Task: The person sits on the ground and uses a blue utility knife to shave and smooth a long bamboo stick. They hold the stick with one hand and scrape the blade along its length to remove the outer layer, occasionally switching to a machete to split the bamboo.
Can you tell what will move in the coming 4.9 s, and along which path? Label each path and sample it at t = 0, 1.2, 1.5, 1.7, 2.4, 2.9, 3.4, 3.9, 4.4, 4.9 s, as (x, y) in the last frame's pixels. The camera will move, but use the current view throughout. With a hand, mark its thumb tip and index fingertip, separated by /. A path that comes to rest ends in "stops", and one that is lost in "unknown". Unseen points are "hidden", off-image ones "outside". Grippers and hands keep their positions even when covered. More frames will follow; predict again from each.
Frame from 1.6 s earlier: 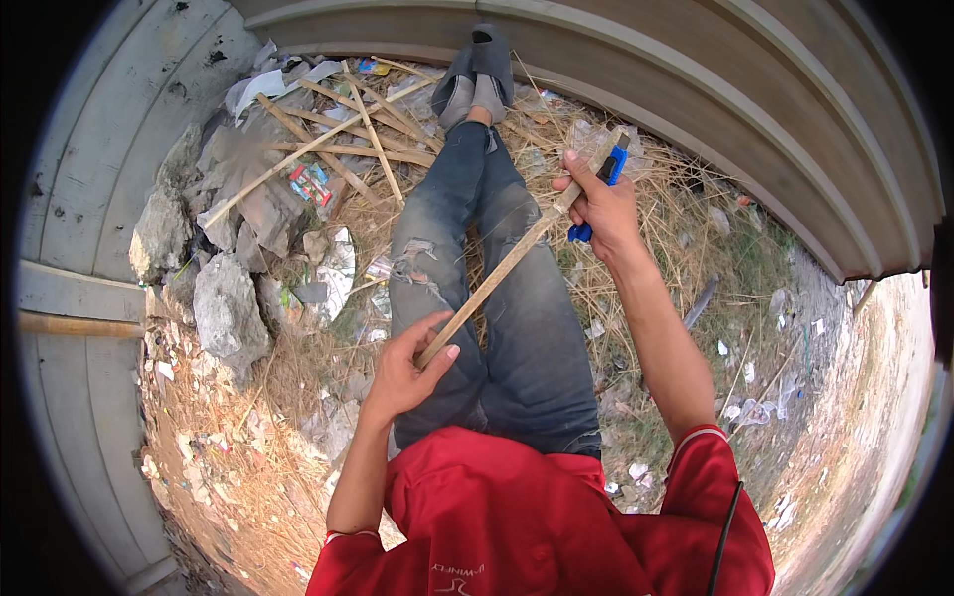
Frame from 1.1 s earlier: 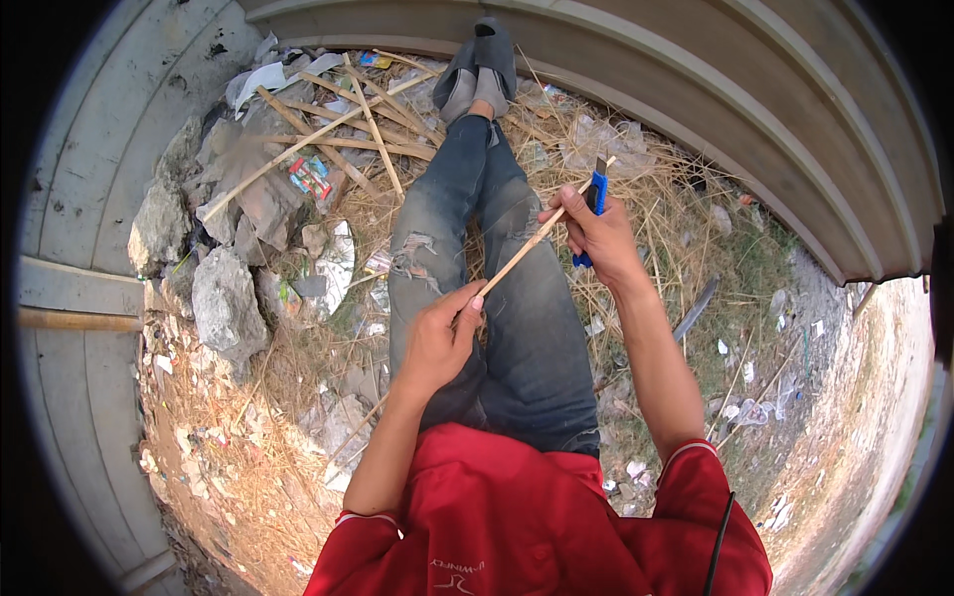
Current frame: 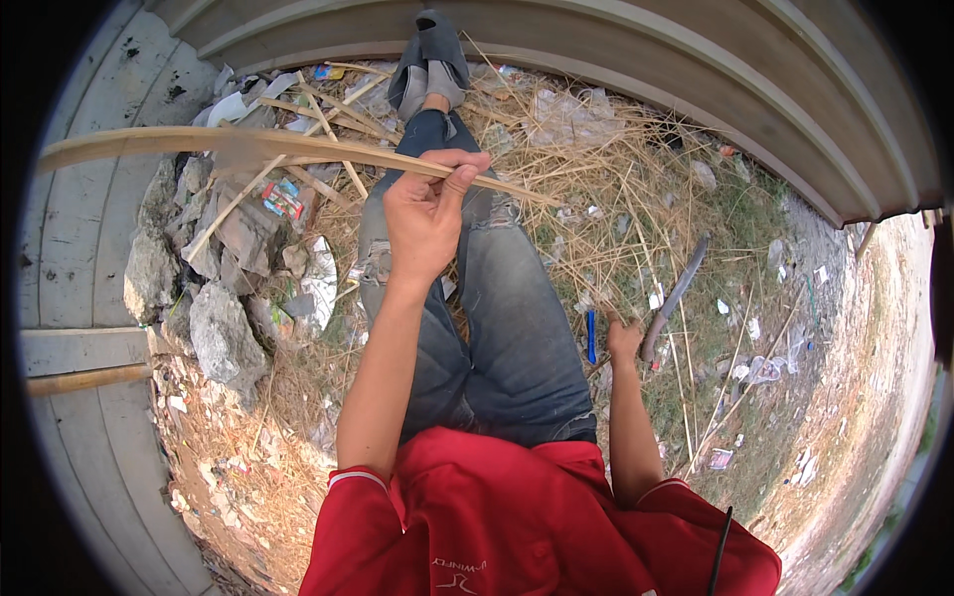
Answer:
long bamboo strip: (306, 146) (510, 57) (478, 74) (468, 63) (450, 67) (437, 70) (411, 62) (362, 56) (358, 63) (458, 42)
machete: (674, 298) (582, 273) (667, 192) (584, 271) (608, 207) (604, 231) (613, 228) (595, 248) (584, 266) (588, 272)
left hand: (470, 165)/(474, 160) (550, 163)/(548, 162) (536, 163)/(534, 162) (537, 162)/(533, 159) (534, 152)/(526, 156) (536, 164)/(529, 165) (526, 161)/(522, 163) (519, 166)/(515, 169) (525, 163)/(523, 163) (546, 171)/(544, 169)
right hand: (609, 312)/(633, 317) (586, 310)/(583, 331) (636, 282)/(621, 303) (587, 316)/(583, 340) (600, 285)/(595, 303) (597, 298)/(590, 319) (607, 293)/(601, 317) (594, 299)/(588, 324) (586, 306)/(583, 328) (593, 311)/(588, 337)

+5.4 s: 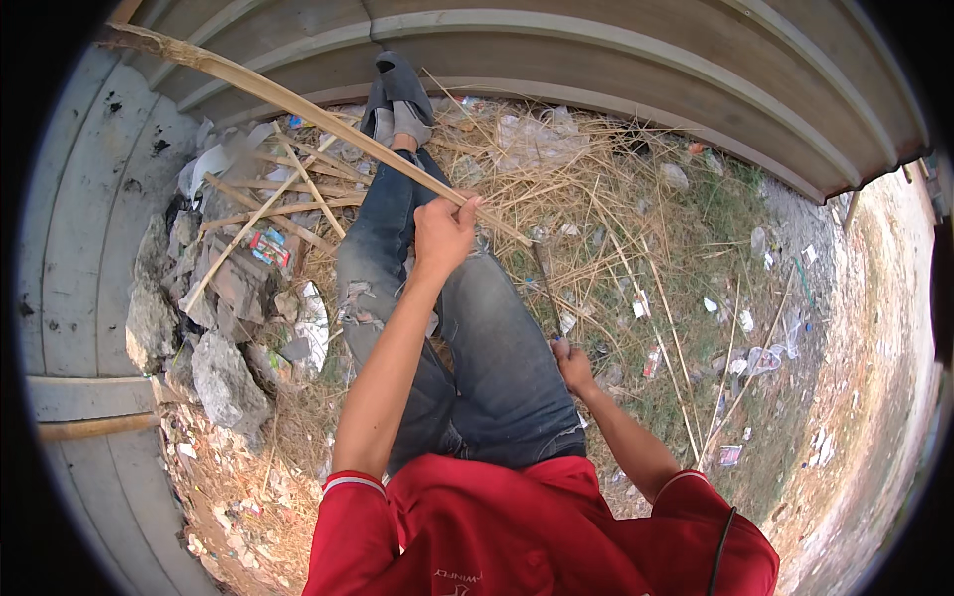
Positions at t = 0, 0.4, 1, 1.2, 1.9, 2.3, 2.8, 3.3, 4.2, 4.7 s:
long bamboo strip: (320, 118) (277, 248) (408, 282) (418, 285) (429, 300) (438, 299) (442, 299) (437, 317) (374, 332) (339, 332)
blue utility knife: (559, 354) (559, 354) (559, 354) (559, 354) (559, 354) (559, 354) (559, 354) (561, 365) (334, 271) (148, 296)
machete: (549, 301) (582, 340) (672, 332) stops
left hand: (474, 200)/(472, 201) (365, 225)/(370, 218) (325, 311)/(340, 306) (352, 332)/(372, 331) (382, 337)/(402, 344) (406, 329)/(392, 314) (441, 302)/(439, 299) (436, 329)/(442, 314) (379, 353)/(366, 310) (345, 349)/(343, 317)
right hand: (556, 341)/(562, 359) (579, 344)/(581, 360) (549, 251)/(542, 235) (483, 245)/(468, 232) (471, 258)/(466, 247) (475, 255)/(468, 253) (564, 324)/(573, 318) (562, 370)/(566, 354) (481, 228)/(470, 257) (322, 228)/(378, 206)

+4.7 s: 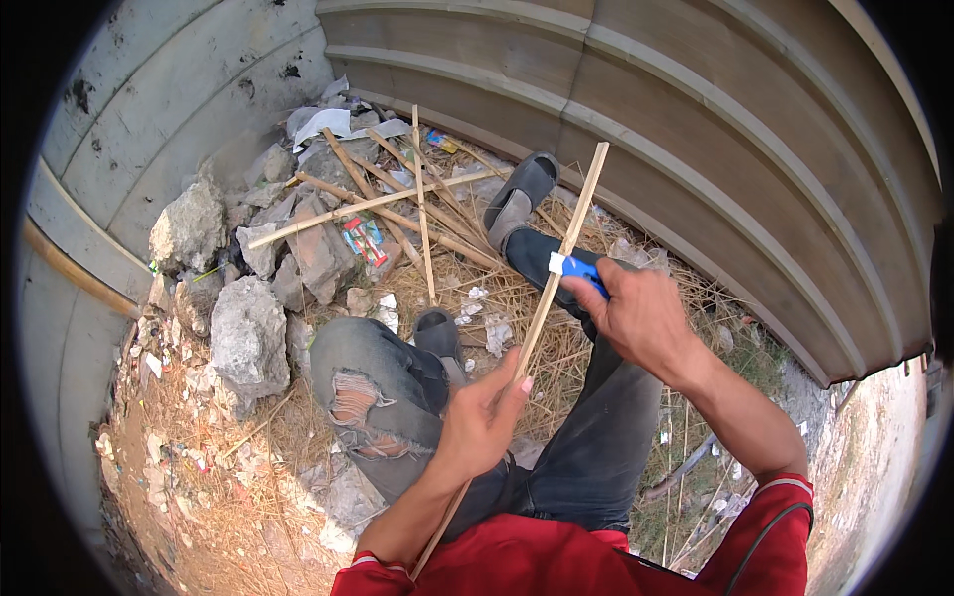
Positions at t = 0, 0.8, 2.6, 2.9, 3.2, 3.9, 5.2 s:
long bamboo strip: (520, 372) (614, 297) (580, 311) (564, 279) (568, 293) (562, 292) (579, 332)
blue utility knife: (586, 273) (705, 205) (714, 141) (694, 143) (700, 141) stops
left hand: (530, 390)/(521, 359) (632, 300)/(635, 287) (581, 307)/(580, 290) (574, 276)/(575, 260) (580, 293)/(584, 285) (568, 288)/(577, 283) (588, 340)/(585, 316)
right hand: (572, 283)/(611, 291) (665, 201)/(639, 219) (665, 172)/(671, 203) (612, 252)/(619, 270) (631, 201)/(647, 238) (602, 280)/(623, 301) (678, 169)/(683, 207)

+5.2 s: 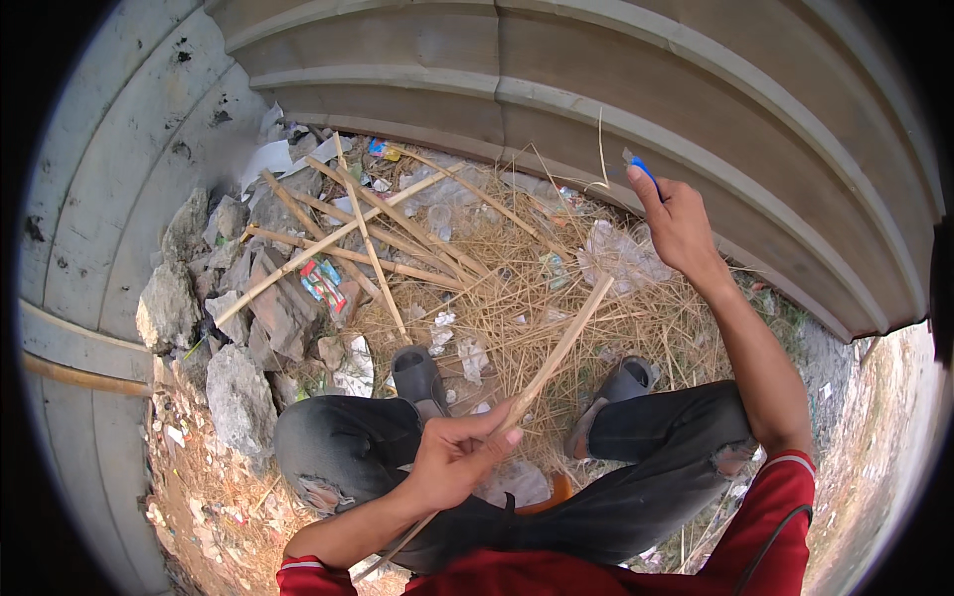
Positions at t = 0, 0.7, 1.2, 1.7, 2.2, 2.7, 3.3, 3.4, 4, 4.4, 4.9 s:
long bamboo strip: (507, 423) (485, 413) (466, 395) (463, 389) (454, 395) (459, 402) (454, 390) (459, 407) (467, 409) (468, 395) (467, 398)
blue utility knife: (645, 176) (657, 178) (535, 321) (528, 352) (578, 261) (669, 166) (554, 246) (643, 185) (622, 193) (590, 245) (572, 282)
left hand: (514, 436)/(517, 396) (489, 423)/(505, 386) (470, 398)/(485, 369) (472, 389)/(477, 359) (475, 394)/(465, 363) (473, 405)/(464, 371) (466, 381)/(473, 358) (461, 400)/(472, 374) (464, 403)/(485, 386) (477, 400)/(483, 368) (486, 399)/(482, 364)
right hand: (630, 168)/(646, 213) (639, 179)/(654, 226) (514, 335)/(554, 338) (508, 363)/(547, 366) (555, 269)/(589, 293) (661, 164)/(669, 215) (538, 248)/(576, 274) (626, 179)/(645, 226) (598, 197)/(618, 236) (562, 252)/(577, 270) (555, 292)/(571, 307)

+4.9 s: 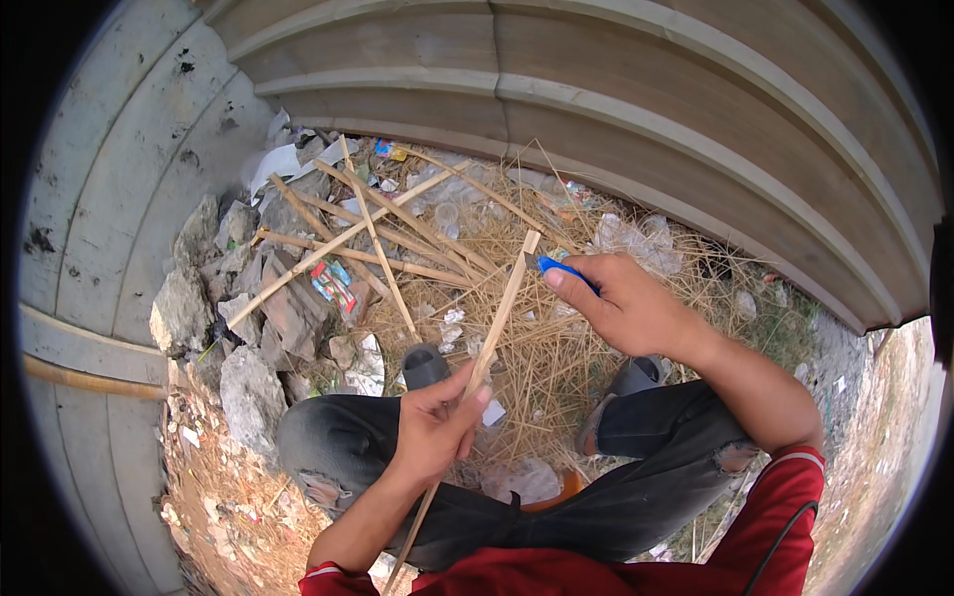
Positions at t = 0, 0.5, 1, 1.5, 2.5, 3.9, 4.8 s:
long bamboo strip: (468, 393) (470, 412) (479, 397) (465, 394) (462, 397) (464, 418) (454, 391)
blue utility knife: (568, 274) (628, 186) (569, 265) (524, 352) (578, 278) (632, 191) (521, 370)
left hand: (486, 394)/(483, 360) (478, 412)/(486, 385) (483, 404)/(502, 375) (465, 387)/(490, 370) (463, 395)/(484, 372) (468, 421)/(487, 395) (463, 397)/(451, 348)
right hand: (549, 285)/(569, 300) (612, 182)/(631, 216) (521, 283)/(545, 299) (501, 373)/(543, 358) (553, 283)/(590, 305) (625, 199)/(649, 240) (500, 393)/(538, 378)

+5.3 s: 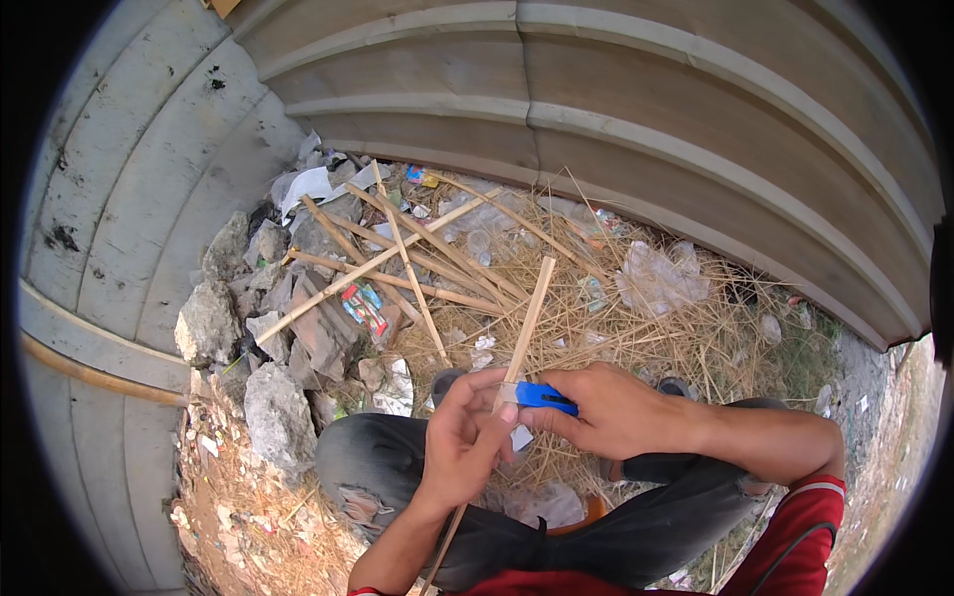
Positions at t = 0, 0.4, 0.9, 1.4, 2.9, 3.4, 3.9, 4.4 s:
long bamboo strip: (496, 410) (503, 414) (498, 422) (484, 420) (487, 428) (497, 430) (478, 437) (512, 440)
blue utility knife: (549, 399) (555, 410) (576, 421) (539, 403) (626, 314) (628, 297) (754, 399) (665, 484)
left hand: (510, 408)/(502, 366) (530, 416)/(518, 369) (530, 421)/(517, 374) (514, 404)/(510, 387) (514, 402)/(522, 389) (495, 402)/(531, 397) (470, 408)/(506, 398) (511, 408)/(538, 399)
right hand: (530, 419)/(556, 412) (536, 443)/(553, 444) (552, 442)/(568, 446) (518, 423)/(513, 423) (592, 325)/(597, 314) (620, 275)/(599, 293) (738, 398)/(739, 403) (660, 493)/(667, 490)

